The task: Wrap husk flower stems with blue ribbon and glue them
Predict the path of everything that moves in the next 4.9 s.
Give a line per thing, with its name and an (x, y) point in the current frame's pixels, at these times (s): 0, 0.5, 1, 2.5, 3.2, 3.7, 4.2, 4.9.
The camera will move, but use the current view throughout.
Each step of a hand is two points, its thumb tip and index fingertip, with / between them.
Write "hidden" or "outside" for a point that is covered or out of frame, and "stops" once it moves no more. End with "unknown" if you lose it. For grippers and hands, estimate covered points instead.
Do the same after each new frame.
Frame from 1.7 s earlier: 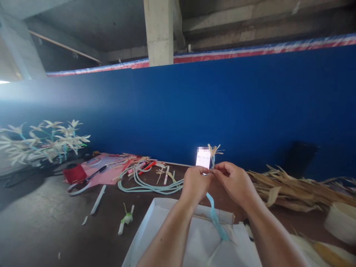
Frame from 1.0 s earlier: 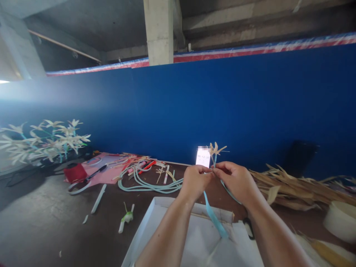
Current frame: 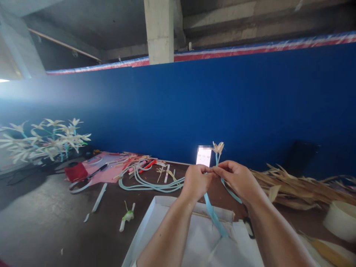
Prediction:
light blue ribbon strip: (210, 208) (210, 208) (210, 208) (211, 210) (209, 206) (217, 203) (222, 205) (210, 209)
right hand: (215, 166)/(216, 169) (215, 166)/(217, 170) (215, 166)/(218, 171) (214, 167)/(212, 170) (214, 167)/(209, 164) (217, 165)/(213, 163) (216, 165)/(213, 166) (217, 165)/(215, 166)

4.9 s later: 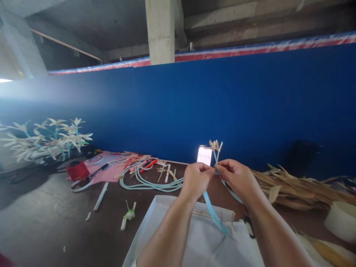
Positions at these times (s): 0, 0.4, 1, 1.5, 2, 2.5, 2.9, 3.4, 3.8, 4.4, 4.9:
light blue ribbon strip: (211, 208) (211, 208) (211, 208) (211, 208) (214, 205) (207, 208) (211, 204) (206, 206) (207, 207) (204, 204) (208, 204)

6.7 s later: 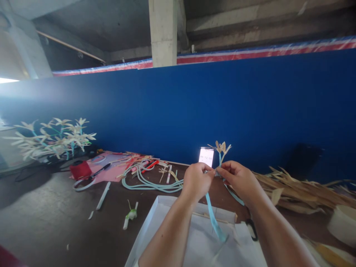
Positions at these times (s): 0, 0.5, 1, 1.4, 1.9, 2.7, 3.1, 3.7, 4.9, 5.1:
light blue ribbon strip: (210, 208) (218, 209) (214, 209) (210, 209) (209, 205) (213, 209) (213, 210) (212, 211) (222, 198) (224, 196)
left hand: (215, 171)/(214, 172) (215, 170)/(214, 171) (214, 171)/(213, 173) (214, 170)/(213, 173) (213, 171)/(213, 173) (214, 172)/(213, 173) (213, 172)/(212, 173) (214, 173)/(213, 174) (221, 177)/(218, 177) (222, 177)/(220, 178)

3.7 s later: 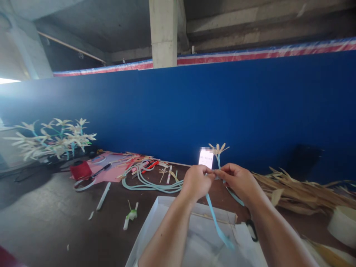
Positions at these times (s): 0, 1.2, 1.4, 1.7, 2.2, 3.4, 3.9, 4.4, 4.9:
light blue ribbon strip: (212, 212) (222, 199) (224, 197) (225, 203) (220, 200) (219, 196) (219, 191) (217, 193) (212, 195)
left hand: (214, 174)/(213, 175) (221, 177)/(219, 178) (222, 177)/(220, 179) (221, 175)/(220, 178) (219, 174)/(217, 175) (219, 172)/(218, 173) (217, 171)/(216, 173) (218, 170)/(219, 173) (216, 171)/(216, 172)
right hand: (217, 170)/(219, 176) (218, 171)/(221, 175) (219, 170)/(222, 175) (219, 168)/(220, 174) (219, 169)/(215, 169) (219, 166)/(218, 170) (219, 166)/(213, 166) (221, 167)/(217, 165) (220, 167)/(217, 167)

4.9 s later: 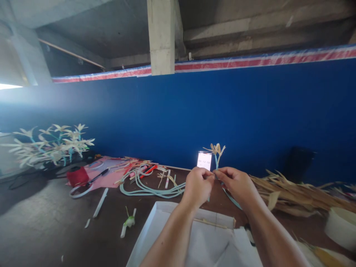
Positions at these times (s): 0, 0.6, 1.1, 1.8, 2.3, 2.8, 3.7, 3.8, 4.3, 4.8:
light blue ribbon strip: (209, 199) (218, 191) (218, 191) (215, 193) (216, 193) (217, 192) (218, 195) (219, 193) (221, 195) (219, 196)
right hand: (217, 171)/(214, 171) (216, 171)/(217, 174) (220, 167)/(214, 167) (217, 172)/(213, 171) (216, 176)/(217, 177) (217, 176)/(218, 178) (219, 174)/(218, 175) (219, 174)/(218, 175) (218, 172)/(215, 171) (219, 170)/(218, 170)

